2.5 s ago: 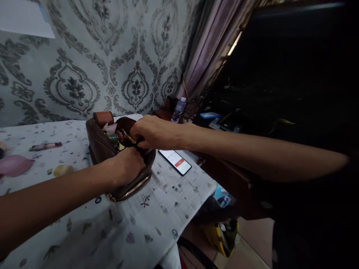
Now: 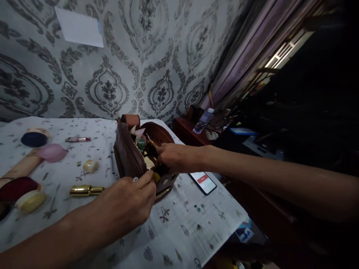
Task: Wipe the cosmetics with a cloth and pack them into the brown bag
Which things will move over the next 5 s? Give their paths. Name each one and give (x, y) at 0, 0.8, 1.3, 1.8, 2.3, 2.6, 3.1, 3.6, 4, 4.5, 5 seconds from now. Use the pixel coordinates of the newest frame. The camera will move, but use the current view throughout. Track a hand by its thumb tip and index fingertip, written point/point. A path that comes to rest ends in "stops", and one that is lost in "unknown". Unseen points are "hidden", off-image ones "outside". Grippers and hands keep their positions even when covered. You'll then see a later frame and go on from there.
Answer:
gold cosmetic bottle: (87, 191) (87, 191) (87, 191) (87, 191) (87, 191) (87, 191) (87, 191) (87, 191) (91, 192) (88, 201) (80, 215)
brown leather cosmetic bag: (145, 158) (146, 160) (145, 161) (147, 161) (144, 164) (144, 164) (149, 161) (149, 170) stops
left hand: (144, 199)/(151, 193) (138, 198)/(149, 193) (137, 197)/(149, 191) (137, 204)/(154, 195) (136, 245)/(151, 231) (106, 250)/(132, 234) (95, 252)/(111, 243) (67, 248)/(80, 232) (89, 199)/(92, 185) (91, 204)/(86, 199) (79, 203)/(85, 204)
right hand: (165, 168)/(161, 167) (171, 171)/(168, 173) (171, 173)/(170, 172) (171, 184)/(162, 174) (158, 196)/(153, 185) (161, 202)/(159, 187) (157, 197)/(160, 188) (146, 185)/(155, 185) (99, 201)/(91, 191) (84, 206)/(83, 207) (75, 218)/(81, 216)

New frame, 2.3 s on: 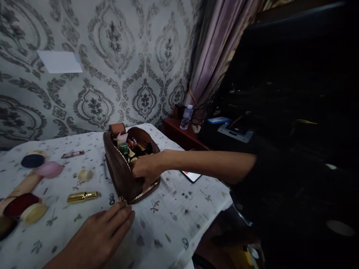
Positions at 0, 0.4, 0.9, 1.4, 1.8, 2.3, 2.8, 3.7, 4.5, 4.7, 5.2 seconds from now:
gold cosmetic bottle: (83, 197) (83, 197) (83, 197) (83, 197) (87, 196) (84, 204) (77, 214) (78, 212) (82, 210) (78, 216) (72, 216)
left hand: (118, 223)/(134, 215) (103, 242)/(124, 225) (93, 243)/(106, 234) (68, 243)/(78, 229) (85, 202)/(87, 190) (87, 207)/(83, 203) (75, 205)/(81, 207) (82, 213)/(85, 201) (81, 208)/(83, 204) (72, 205)/(77, 202) (61, 199)/(70, 194)
right hand: (143, 188)/(140, 180) (146, 192)/(145, 181) (142, 189)/(145, 181) (122, 176)/(132, 176) (94, 203)/(86, 195) (80, 207)/(80, 209) (70, 215)/(78, 215) (77, 211)/(75, 209) (80, 207)/(82, 210) (75, 215)/(77, 211) (70, 218)/(73, 214)

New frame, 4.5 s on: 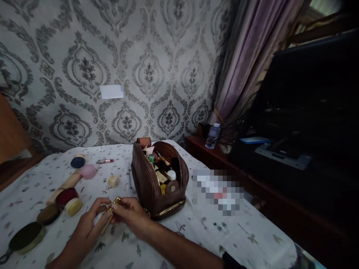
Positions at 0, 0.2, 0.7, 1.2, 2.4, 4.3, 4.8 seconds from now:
gold cosmetic bottle: (111, 211) (108, 216) (105, 214) (112, 225) (101, 228) (114, 243) (140, 198)
white wiping cloth: hidden hidden (97, 207) (102, 214) (86, 204) (95, 211) (100, 212)
left hand: (111, 209)/(111, 206) (105, 204)/(106, 204) (97, 197)/(102, 194) (110, 208)/(111, 205) (94, 194)/(100, 206) (105, 203)/(102, 207) unknown
right hand: (113, 206)/(111, 212) (108, 213)/(106, 212) (104, 215)/(104, 213) (105, 209)/(108, 224) (100, 220)/(97, 234) (122, 259)/(113, 250) unknown

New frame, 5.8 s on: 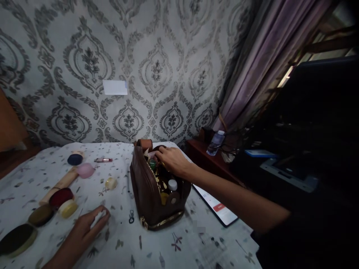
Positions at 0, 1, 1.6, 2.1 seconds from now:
gold cosmetic bottle: (165, 166) (162, 163) (160, 159) (160, 159)
right hand: (159, 157)/(158, 156) (163, 163)/(162, 161) (165, 154)/(168, 158) (109, 233)/(117, 241)

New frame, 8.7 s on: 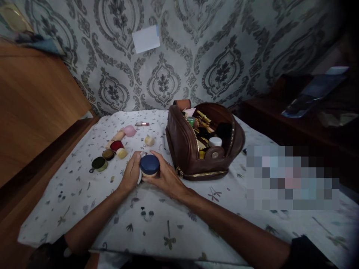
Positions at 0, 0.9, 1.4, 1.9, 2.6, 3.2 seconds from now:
cream jar with navy lid: (150, 167) (154, 166) (139, 176) (141, 170) (145, 170) (148, 165)
white wiping cloth: hidden (148, 166) (133, 163) stops
left hand: (139, 152)/(146, 154) (153, 174)/(152, 153) (130, 150)/(148, 154) (136, 153)/(140, 154) (139, 159)/(147, 170) (142, 160)/(140, 168)
right hand: (143, 179)/(149, 152) (149, 170)/(150, 160) (146, 180)/(144, 164) (143, 181)/(146, 160) (144, 181)/(144, 159) (151, 177)/(144, 160)

